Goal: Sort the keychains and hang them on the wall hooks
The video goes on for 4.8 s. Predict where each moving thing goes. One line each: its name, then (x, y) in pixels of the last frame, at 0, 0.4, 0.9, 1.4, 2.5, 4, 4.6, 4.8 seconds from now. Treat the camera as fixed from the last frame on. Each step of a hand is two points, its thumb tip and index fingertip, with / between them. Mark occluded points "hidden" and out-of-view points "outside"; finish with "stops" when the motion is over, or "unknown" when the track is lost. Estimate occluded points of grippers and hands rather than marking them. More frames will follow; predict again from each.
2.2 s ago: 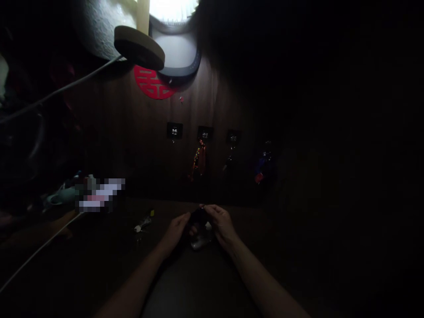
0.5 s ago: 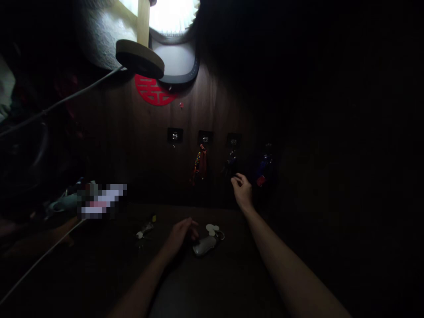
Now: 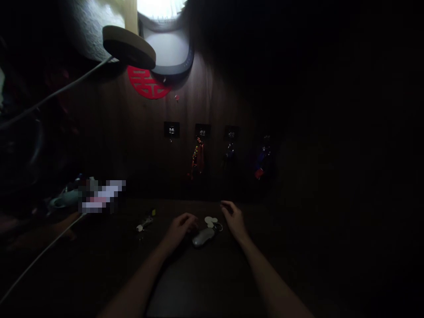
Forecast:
keychain with grey fob and white tags: (207, 232) (209, 232) (208, 231) (201, 225) (197, 226) (230, 160) stops
left hand: (196, 216)/(197, 221) (208, 248)/(209, 226) (204, 241)/(209, 227) (196, 231)/(198, 219) (193, 213)/(194, 216) (189, 217)/(192, 221) stops
right hand: (223, 206)/(221, 202) (224, 213)/(221, 216) (221, 225)/(218, 224) (211, 216)/(207, 215) (201, 215)/(200, 217) (237, 142)/(236, 144) (233, 150)/(231, 146) (235, 157)/(234, 151)

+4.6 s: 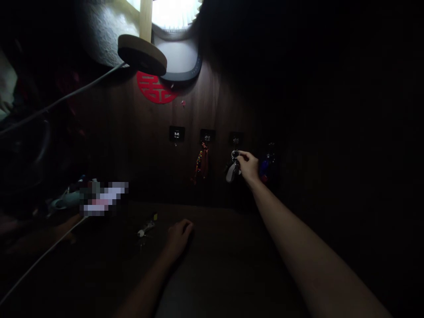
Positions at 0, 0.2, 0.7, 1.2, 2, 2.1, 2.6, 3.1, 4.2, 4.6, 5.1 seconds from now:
small keychain with yellow tag: (154, 218) (154, 218) (154, 218) (154, 218) hidden hidden hidden (199, 227) (198, 230) (199, 230) (185, 211)
left hand: (191, 224)/(194, 228) (192, 224)/(195, 229) (192, 224)/(195, 228) (192, 225)/(194, 228) (166, 224)/(162, 217) (168, 225)/(168, 219) (188, 231)/(189, 224) (195, 231)/(198, 224) (194, 229)/(197, 228) (197, 231)/(198, 229) (181, 203)/(183, 206)
right hand: (238, 156)/(236, 152) (240, 163)/(238, 158) (231, 197)/(230, 190) (219, 222)/(216, 217) (216, 228)/(211, 228) (216, 228)/(211, 228) (206, 231)/(199, 229) (203, 227)/(200, 226) (203, 230)/(200, 231) (202, 228)/(201, 230) (203, 226)/(199, 221)

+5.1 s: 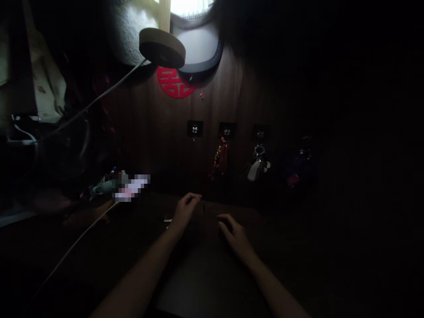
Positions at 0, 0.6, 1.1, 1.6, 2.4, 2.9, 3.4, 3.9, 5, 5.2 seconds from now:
small keychain with yellow tag: (203, 206) (191, 150) stops
wire key ring with silver keys: (168, 223) (168, 223) (168, 223) (168, 223) (168, 223) (168, 223) (168, 223) (193, 230) (200, 226) (202, 226)
left hand: (198, 198)/(201, 201) (191, 143)/(191, 143) (196, 141)/(195, 138) (195, 152)/(192, 145) (174, 194)/(173, 190) (171, 211)/(175, 207) (162, 211)/(163, 212) (184, 208)/(188, 202) (188, 216)/(189, 216) (192, 217)/(194, 219)
right hand: (220, 223)/(217, 218) (218, 227)/(212, 222) (218, 229)/(211, 223) (218, 228)/(212, 223) (217, 227)/(212, 225) (216, 228)/(211, 227) unknown

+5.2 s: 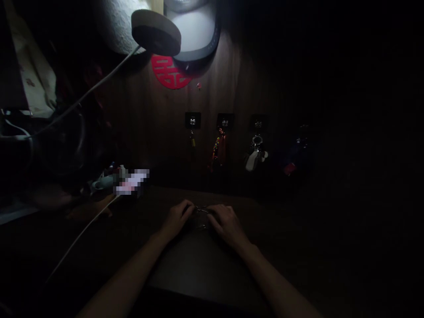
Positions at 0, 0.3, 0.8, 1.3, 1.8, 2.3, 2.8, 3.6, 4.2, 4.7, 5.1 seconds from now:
small dark key: hidden hidden hidden hidden (192, 207) (185, 185) (188, 151) (192, 139) stops
left hand: (193, 207)/(194, 209) (199, 212)/(201, 214) (197, 208)/(198, 213) (198, 213)/(202, 210) (190, 201)/(191, 203) (184, 185)/(184, 180) (188, 151)/(183, 145) (190, 139)/(188, 133) (189, 162)/(187, 156) (181, 193)/(181, 189) (179, 207)/(180, 203)

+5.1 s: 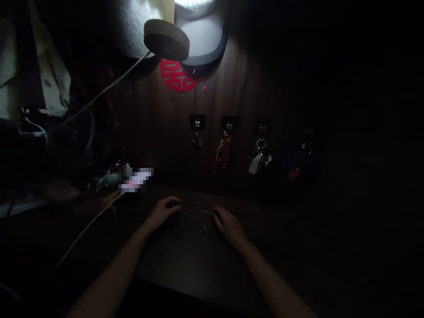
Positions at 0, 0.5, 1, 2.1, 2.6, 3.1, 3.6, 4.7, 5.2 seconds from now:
small dark key: hidden hidden hidden hidden hidden (196, 213) hidden (191, 144) (196, 136)
left hand: (181, 207)/(182, 203) (180, 218)/(183, 215) (185, 211)/(186, 214) (199, 211)/(199, 215) (200, 220)/(201, 214) (196, 209)/(196, 210) (178, 194)/(181, 195) (190, 139)/(190, 139) (198, 137)/(195, 130)

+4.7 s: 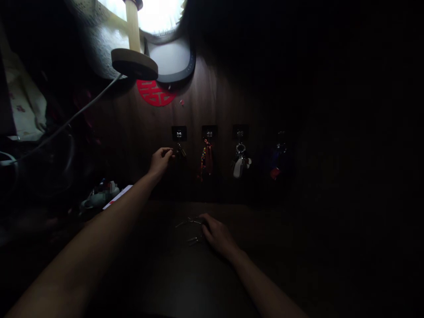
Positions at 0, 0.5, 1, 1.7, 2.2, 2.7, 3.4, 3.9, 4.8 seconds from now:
small dark key: (174, 155) (178, 147) (177, 151) stops
left hand: (172, 151)/(173, 150) (180, 148)/(177, 142) (179, 162)/(176, 155) (172, 200)/(172, 196) (170, 225)/(171, 222) (167, 258)/(177, 242) (188, 216)/(185, 222) (196, 213)/(197, 218) (198, 219)/(196, 227)

